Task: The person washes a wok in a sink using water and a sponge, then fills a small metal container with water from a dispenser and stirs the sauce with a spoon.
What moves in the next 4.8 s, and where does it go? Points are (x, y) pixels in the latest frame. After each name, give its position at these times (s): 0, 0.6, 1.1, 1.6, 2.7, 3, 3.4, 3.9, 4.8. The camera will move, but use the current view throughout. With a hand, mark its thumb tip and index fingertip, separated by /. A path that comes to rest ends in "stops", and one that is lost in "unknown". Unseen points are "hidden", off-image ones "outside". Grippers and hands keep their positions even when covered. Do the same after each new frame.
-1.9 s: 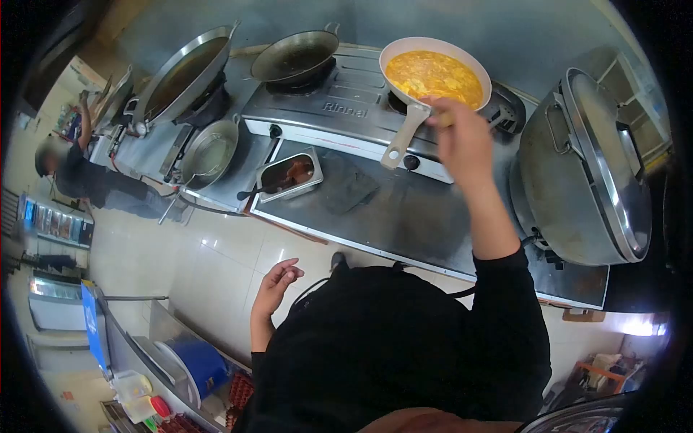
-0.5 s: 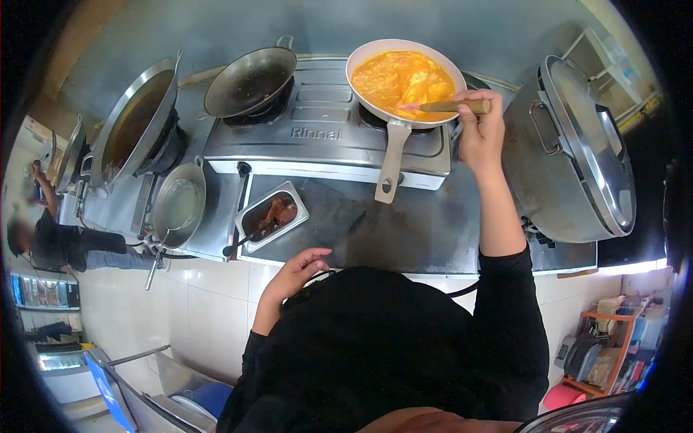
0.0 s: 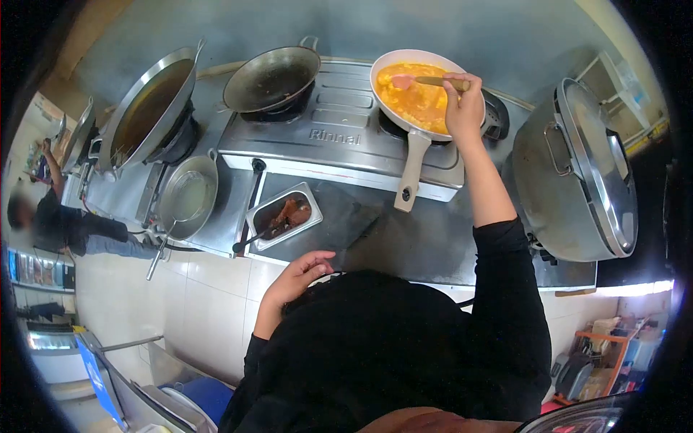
pink spatula with wooden handle: (429, 81) (459, 105) (453, 105) (456, 85) (419, 159) (417, 159) (418, 151) stops
left hand: (326, 268)/(333, 257) (265, 318)/(270, 298) (197, 389)/(206, 390) (243, 204)/(270, 188) (199, 168)/(211, 158) (202, 167)/(213, 158) (199, 148)/(206, 149) (212, 106)/(216, 112) (216, 100)/(227, 107)
right hand: (448, 83)/(459, 77) (472, 105)/(480, 100) (459, 101)/(467, 93) (466, 87)/(474, 79) (392, 212)/(394, 185) (387, 219)/(397, 184) (446, 207)/(483, 162) (426, 177)/(454, 136) (435, 181)/(462, 148)

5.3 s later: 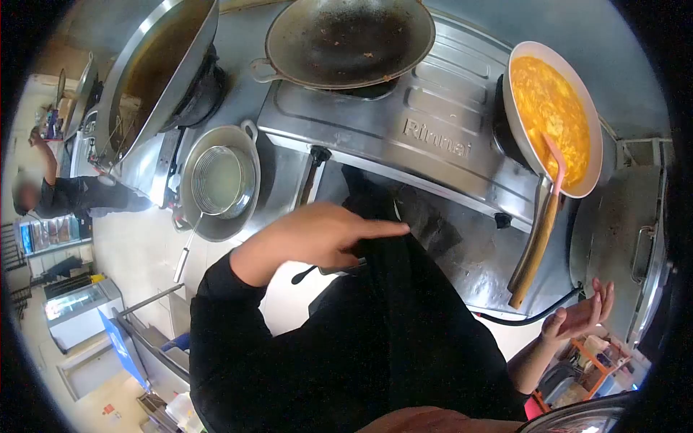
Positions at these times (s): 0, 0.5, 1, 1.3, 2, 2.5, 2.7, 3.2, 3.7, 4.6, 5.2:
dark metal wok with two loop handles: (350, 40) (350, 40) (350, 40) (344, 35) (337, 37) (322, 42) (329, 45) (280, 192) outside outside outside
left hand: (356, 258)/(397, 233) (271, 133)/(271, 126) (249, 81)/(269, 79) (247, 76)/(259, 77) (240, 68)/(220, 58) (219, 47)/(189, 34) (212, 43)/(179, 30) (84, 140)/(60, 120) outside outside outside
right hand: (565, 312)/(601, 295) (568, 312)/(601, 293) (565, 292)/(598, 272) (566, 287)/(599, 266) (566, 286)/(598, 269) (570, 298)/(600, 284) (574, 304)/(601, 292) (578, 326)/(605, 314) (508, 416)/(526, 417) (392, 390)/(380, 389) outside

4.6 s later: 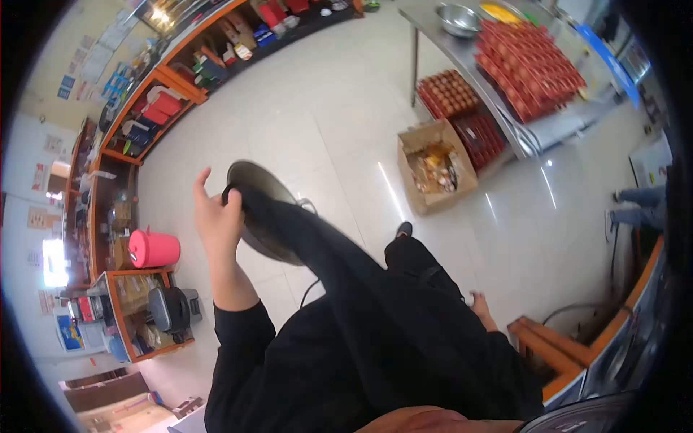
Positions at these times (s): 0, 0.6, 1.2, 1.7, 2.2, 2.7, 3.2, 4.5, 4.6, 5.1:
dark metal wok with two loop handles: (266, 211) (233, 80) outside outside outside outside outside outside stops
left hand: (232, 195)/(207, 172) (201, 64)/(187, 62) outside outside outside outside outside outside outside outside
right hand: (464, 305)/(471, 291) (371, 70)/(370, 67) (368, 4)/(368, 4) (404, 4)/(407, 6) (423, 8)/(426, 13) outside outside outside outside outside

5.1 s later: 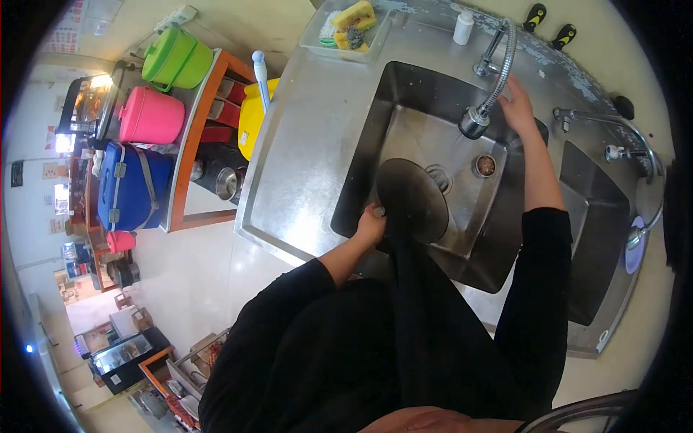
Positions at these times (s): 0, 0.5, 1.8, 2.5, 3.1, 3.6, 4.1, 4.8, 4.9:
dark metal wok with two loop handles: (413, 200) (411, 201) (395, 174) (389, 211) (359, 199) (360, 189) (358, 193) (363, 197) (360, 200)
yellow sponge with steel scourer: (350, 40) (350, 40) (414, 151) (361, 196) (368, 155) (342, 167) (341, 168) (357, 155) (378, 148)
left hand: (388, 216)/(376, 202) (394, 222)/(374, 211) (396, 196)/(382, 169) (342, 234)/(328, 192) (306, 228)/(285, 193) (313, 228)/(301, 193) (313, 229)/(300, 199) stops
right hand: (503, 95)/(501, 77) (416, 49)/(403, 41) (421, 160)/(425, 153) (375, 208)/(377, 191) (365, 162)/(372, 146) (341, 178)/(346, 162) (348, 175)/(346, 161) (368, 164)/(363, 151) (389, 157)/(386, 145)

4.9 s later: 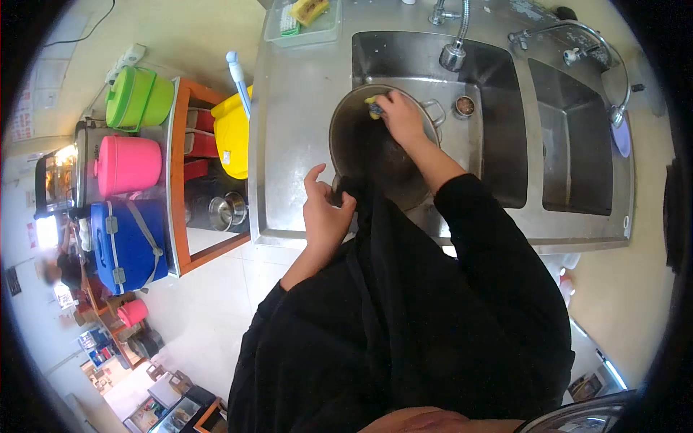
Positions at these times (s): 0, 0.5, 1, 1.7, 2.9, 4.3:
dark metal wok with two loop handles: (384, 147) (392, 160) (378, 150) (378, 160) stops
yellow sponge with steel scourer: (375, 107) (370, 110) (366, 114) hidden (376, 119) (372, 129)
left hand: (343, 195)/(320, 167) (347, 196)/(323, 170) (345, 202)/(320, 172) (345, 198)/(316, 169) (341, 205)/(314, 175) (338, 207)/(310, 180)
right hand: (387, 112)/(381, 102) (385, 193)/(373, 182) (373, 112)/(363, 106) (376, 198)/(367, 191) (387, 120)/(379, 108) (373, 137)/(365, 127)

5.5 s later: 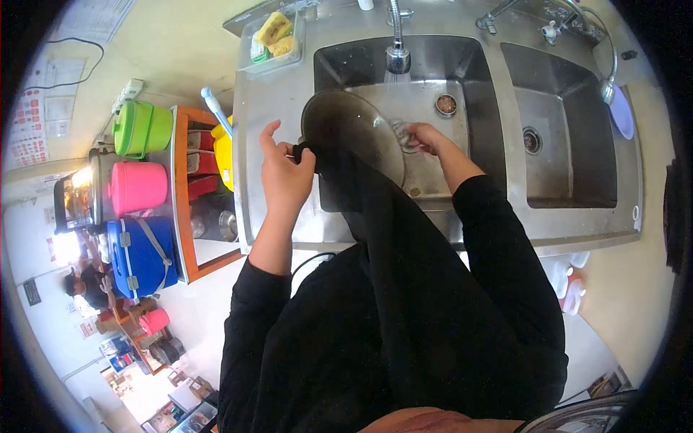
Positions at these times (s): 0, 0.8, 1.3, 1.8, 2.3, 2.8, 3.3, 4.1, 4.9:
dark metal wok with two loop handles: (353, 146) (432, 106) (425, 123) (436, 123) (392, 91) (392, 122) (388, 129) (366, 148) (344, 134)
yellow sponge with steel scourer: (281, 47) (281, 47) (281, 47) (281, 47) (281, 47) (281, 47) (281, 47) (281, 47) (344, 83)
left hand: (305, 153)/(277, 126) (220, 180)/(219, 174) (178, 225)/(180, 217) (370, 132)/(365, 133) (336, 115)/(342, 123) (349, 136)/(351, 146) (349, 145)/(352, 156) (348, 165)/(350, 181) (329, 164)/(330, 177)
right hand: (407, 124)/(404, 129) (452, 76)/(466, 84) (463, 83)/(474, 100) (490, 82)/(496, 104) (458, 74)/(457, 71) (378, 166)/(380, 150) (393, 173)/(403, 149) (293, 56)/(292, 54) (342, 89)/(350, 71)

